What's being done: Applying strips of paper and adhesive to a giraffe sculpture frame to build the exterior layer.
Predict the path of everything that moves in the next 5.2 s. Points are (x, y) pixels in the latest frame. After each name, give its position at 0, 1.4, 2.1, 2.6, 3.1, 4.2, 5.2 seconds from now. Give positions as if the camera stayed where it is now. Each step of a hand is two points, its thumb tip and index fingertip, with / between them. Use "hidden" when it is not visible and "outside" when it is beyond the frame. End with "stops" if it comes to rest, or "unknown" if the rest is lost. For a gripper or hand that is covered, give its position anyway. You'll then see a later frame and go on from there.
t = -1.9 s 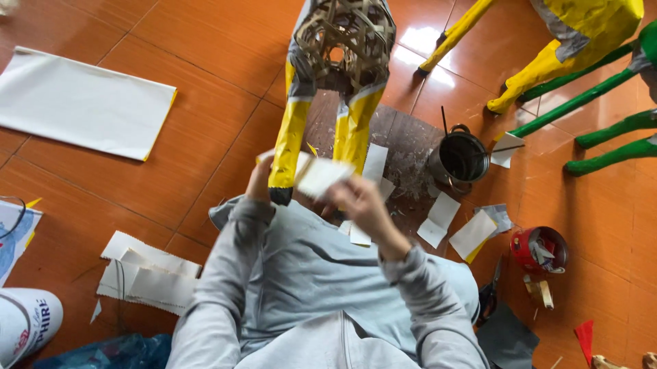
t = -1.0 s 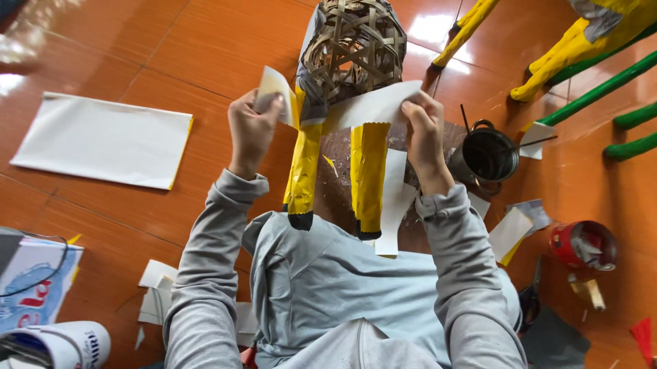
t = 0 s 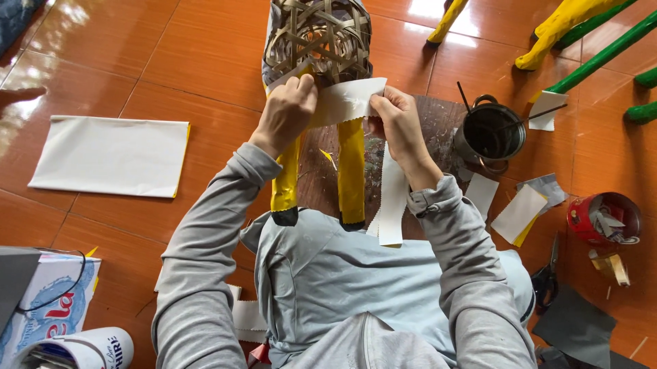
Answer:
yellow paper strip with white backing: (331, 103) (272, 84) (278, 87) (277, 95) (274, 97) (294, 135) (294, 135)
long white paper strip: (392, 195) (392, 195) (392, 195) (392, 195) (392, 195) (392, 195) (396, 225)
left hand: (307, 92)/(308, 87) (262, 69)/(264, 76) (254, 61)/(261, 60) (276, 69)/(281, 57) (279, 48)/(291, 53) (296, 242)/(303, 236) (381, 241)/(379, 244)
right hand: (375, 98)/(370, 109) (313, 98)/(314, 80) (306, 88)/(310, 79) (308, 85)/(312, 77) (304, 87)/(309, 80) (401, 244)/(405, 234) (395, 246)/(402, 235)

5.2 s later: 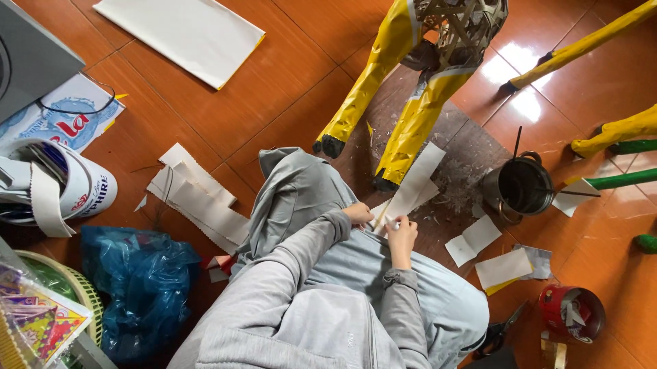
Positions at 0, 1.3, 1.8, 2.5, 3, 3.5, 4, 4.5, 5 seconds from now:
long white paper strip: (410, 188) (411, 184) (412, 184) (413, 179) stops
left hand: (375, 217)/(371, 220) (377, 208)/(377, 212) (381, 208)/(380, 211) (379, 276)/(434, 325) (351, 268)/(383, 345) (352, 268)/(383, 348) (360, 264)/(386, 347) (366, 261)/(389, 342) (361, 258)/(383, 337)
right hand: (386, 225)/(397, 219) (394, 218)/(399, 216) (395, 217)/(399, 214) (396, 214)/(400, 210) stops

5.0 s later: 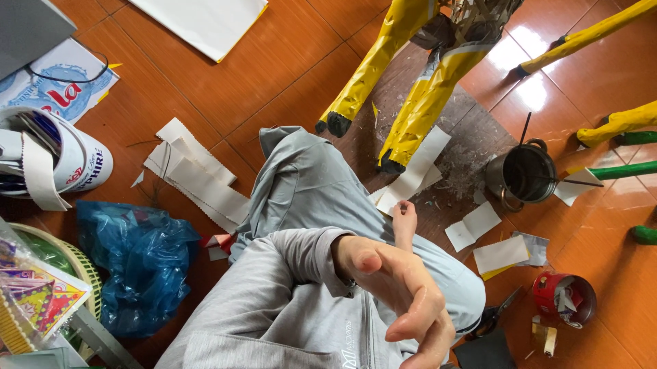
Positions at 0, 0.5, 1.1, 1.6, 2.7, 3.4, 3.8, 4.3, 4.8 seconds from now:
long white paper strip: (416, 170) (416, 171) (416, 172) (415, 177) (412, 183) stops
left hand: (368, 254)/(386, 336) (371, 248)/(387, 331) (436, 253)/(446, 293) (385, 202)/(385, 205) (372, 224)/(367, 220) (372, 222)/(369, 220) (371, 225)/(368, 221) (370, 225)/(366, 222) (378, 223)/(372, 221)
right hand: (396, 204)/(401, 202) (397, 204)/(401, 202) (396, 205)/(401, 202) (396, 214)/(400, 211) (392, 216)/(398, 213) (392, 216)/(398, 213) (393, 217)/(401, 212) (398, 217)/(407, 211) (400, 216)/(408, 212)

